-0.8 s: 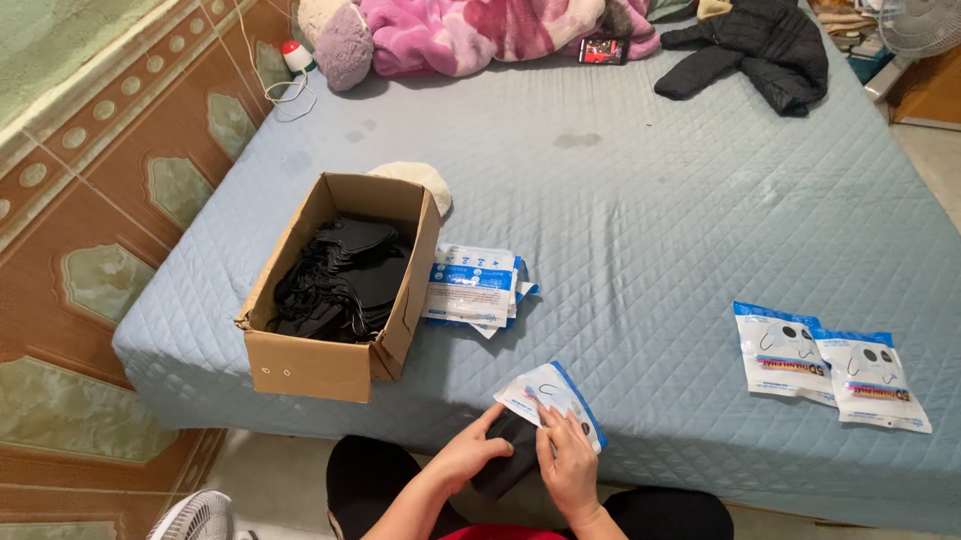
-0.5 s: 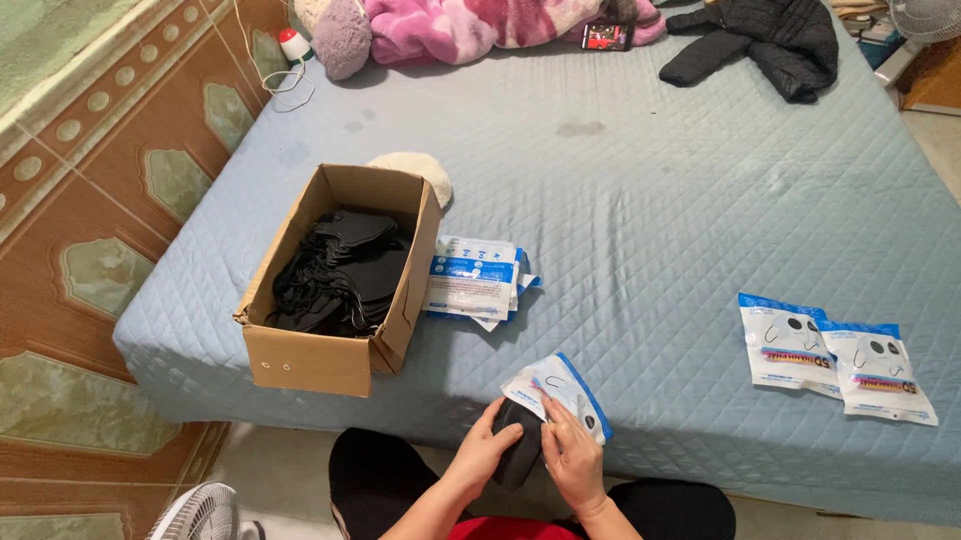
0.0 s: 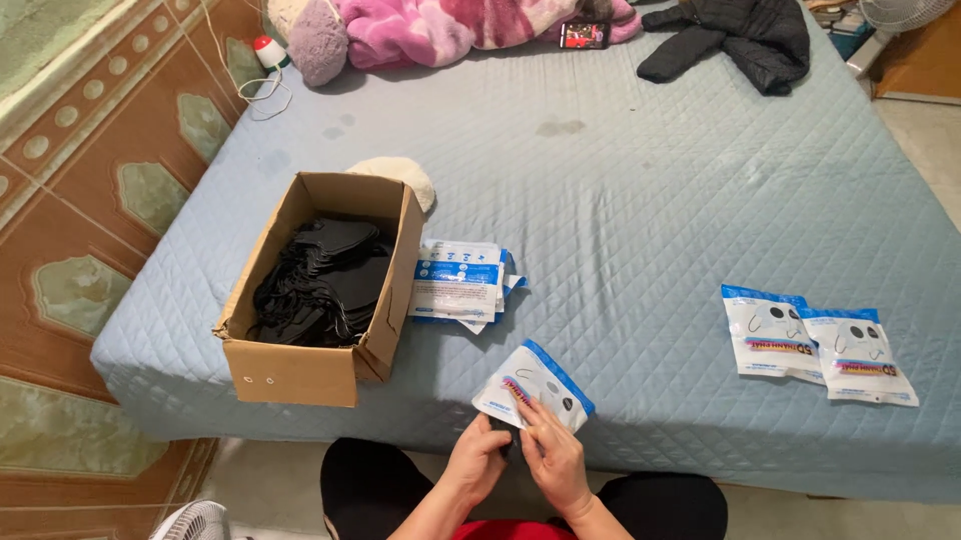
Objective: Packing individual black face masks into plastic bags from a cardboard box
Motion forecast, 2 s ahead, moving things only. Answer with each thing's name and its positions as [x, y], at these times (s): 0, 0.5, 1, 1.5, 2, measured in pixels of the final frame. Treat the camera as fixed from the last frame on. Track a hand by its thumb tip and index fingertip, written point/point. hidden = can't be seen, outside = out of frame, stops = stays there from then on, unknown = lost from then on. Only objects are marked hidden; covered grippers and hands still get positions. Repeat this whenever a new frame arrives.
white and blue plastic mask bag: [533, 391] [534, 396] [530, 419] [578, 392] [561, 443]
left hand: [513, 440]/[515, 395] [521, 424]/[531, 411] [500, 399]/[518, 421] [568, 428]/[571, 404] [535, 388]/[535, 397]
right hand: [524, 433]/[522, 437] [517, 437]/[514, 427] [535, 449]/[536, 447] [592, 412]/[592, 407] [582, 448]/[573, 445]

